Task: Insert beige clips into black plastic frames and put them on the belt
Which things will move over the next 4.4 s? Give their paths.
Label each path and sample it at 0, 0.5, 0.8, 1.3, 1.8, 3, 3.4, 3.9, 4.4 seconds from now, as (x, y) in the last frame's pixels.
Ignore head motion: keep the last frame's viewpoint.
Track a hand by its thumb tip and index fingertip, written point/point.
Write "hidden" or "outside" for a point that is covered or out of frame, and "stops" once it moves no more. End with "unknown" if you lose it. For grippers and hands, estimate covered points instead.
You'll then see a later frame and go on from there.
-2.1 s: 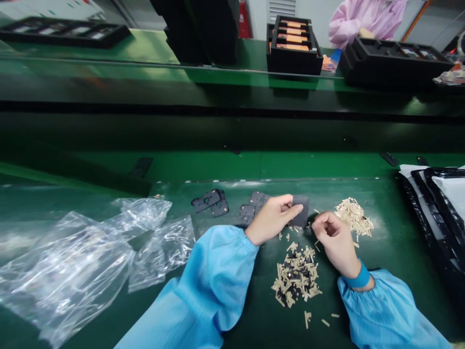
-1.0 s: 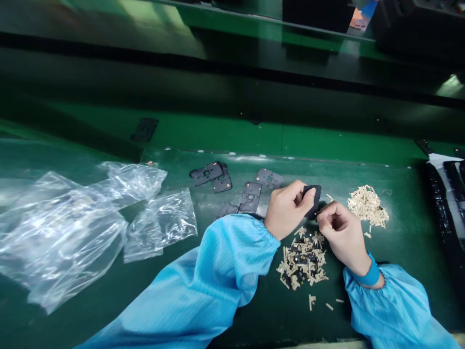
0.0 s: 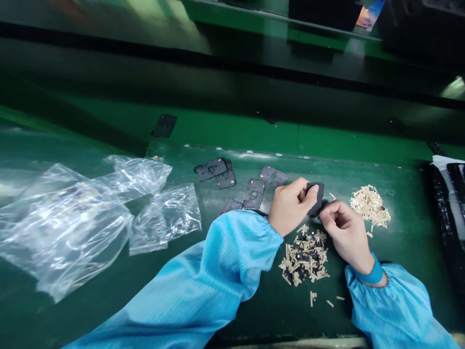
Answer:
black plastic frame: (315, 198) (315, 198) (315, 198) (315, 199) (316, 198) (321, 193) (323, 194) (324, 201) (315, 196)
small beige clip: (320, 213) (321, 213) (321, 213) (321, 212) (320, 212) (333, 197) stops
left hand: (315, 187)/(305, 201) (316, 189)/(306, 203) (316, 189)/(306, 203) (316, 189)/(305, 203) (316, 189)/(307, 203) (328, 190)/(311, 187) (329, 192)/(312, 191) (332, 199)/(314, 195) (322, 188)/(309, 180)
right hand: (320, 216)/(323, 220) (321, 215)/(324, 219) (321, 214)/(324, 218) (320, 213)/(323, 218) (317, 212)/(323, 217) (335, 203)/(334, 210) (332, 205)/(333, 213) (336, 202)/(334, 214) (339, 205)/(338, 205)

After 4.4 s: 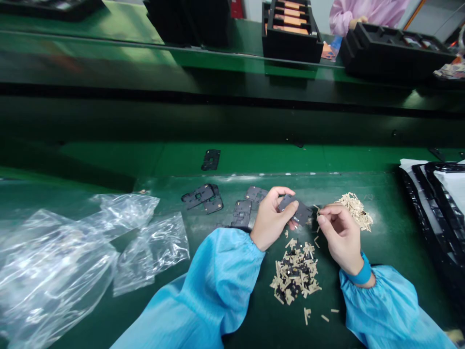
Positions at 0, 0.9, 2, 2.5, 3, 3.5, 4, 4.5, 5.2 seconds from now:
black plastic frame: (295, 210) (298, 211) (329, 184) (369, 153) stops
black plastic frame: (211, 160) (211, 160) (211, 160) (240, 178) (272, 198) (271, 211) (284, 218) (288, 213) (291, 215)
small beige clip: hidden hidden hidden hidden hidden (302, 242) (310, 225) (307, 222) (308, 219)
left hand: (302, 202)/(292, 196) (305, 204)/(296, 197) (293, 191)/(293, 186) (244, 164)/(239, 158) (279, 189)/(278, 188) (292, 203)/(292, 195) (311, 223)/(305, 219) (304, 220)/(297, 211) (304, 217)/(299, 208)
right hand: (320, 216)/(320, 215) (318, 219)/(317, 222) (335, 195)/(336, 201) (326, 211)/(320, 204) (300, 237)/(298, 243) (302, 241)/(306, 246) (313, 224)/(314, 228) (306, 224)/(310, 230) (309, 220)/(311, 226)

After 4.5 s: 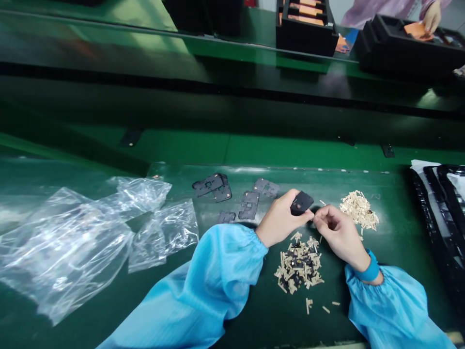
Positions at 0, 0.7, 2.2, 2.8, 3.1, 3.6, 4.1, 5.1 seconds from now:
black plastic frame: (302, 204) (303, 206) (299, 201) (301, 203) (301, 203) (304, 209) (306, 215) (304, 201)
small beige clip: (313, 216) (314, 213) (315, 211) (314, 214) (314, 215) (323, 204) (313, 225) (317, 217)
left hand: (310, 214)/(304, 205) (310, 212)/(306, 203) (308, 209)/(303, 204) (310, 212)/(304, 205) (310, 211)/(305, 206) (313, 221)/(307, 208) (314, 235)/(305, 212) (306, 197)/(303, 199)
right hand: (312, 218)/(315, 224) (315, 215)/(316, 221) (321, 216)/(320, 216) (319, 217)/(313, 220) (317, 222)/(310, 221) (328, 206)/(329, 210) (314, 229)/(316, 236) (316, 223)/(320, 226)

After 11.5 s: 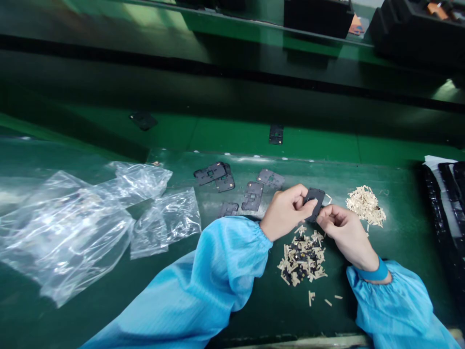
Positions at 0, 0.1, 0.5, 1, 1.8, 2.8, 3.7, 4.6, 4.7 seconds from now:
black plastic frame: (314, 205) (314, 204) (315, 204) (315, 203) (327, 194) (326, 196) (330, 203) stops
small beige clip: (318, 218) (318, 218) (319, 217) (317, 218) (329, 199) (332, 198) (332, 198) hidden hidden
left hand: (315, 202)/(303, 209) (315, 202)/(303, 208) (315, 202)/(303, 208) (315, 202)/(304, 208) (320, 193)/(307, 193) (319, 195)/(308, 180) (320, 200)/(311, 193) stops
right hand: (313, 219)/(321, 225) (312, 218)/(321, 225) (313, 219)/(321, 224) (310, 221)/(320, 225) (332, 204)/(329, 210) (338, 202)/(334, 209) (334, 207)/(331, 209) (327, 217)/(327, 214) (325, 218)/(330, 203)

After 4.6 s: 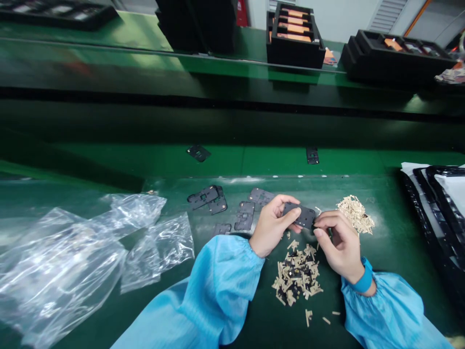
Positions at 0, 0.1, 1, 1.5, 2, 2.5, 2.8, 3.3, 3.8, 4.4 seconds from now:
black plastic frame: (300, 215) (302, 217) (357, 149) (357, 149) (357, 149) hidden hidden hidden hidden hidden
small beige clip: hidden hidden hidden hidden (308, 227) (309, 220) (311, 223) (310, 220) (307, 217) (309, 222)
left hand: (304, 209)/(298, 205) (305, 210)/(299, 205) (290, 193)/(295, 195) (288, 192)/(295, 196) (301, 205)/(305, 208) (308, 223)/(305, 225) (309, 223)/(309, 226) (306, 220)/(305, 221) (305, 219)/(303, 219) (306, 219)/(308, 224)
right hand: (316, 229)/(315, 226) (314, 231)/(316, 216) (304, 231)/(305, 231) (298, 243)/(295, 248) (307, 228)/(312, 233) (312, 221)/(312, 226) (313, 221)/(313, 227) (314, 221)/(314, 227) (304, 233)/(306, 238) (310, 224)/(312, 229)

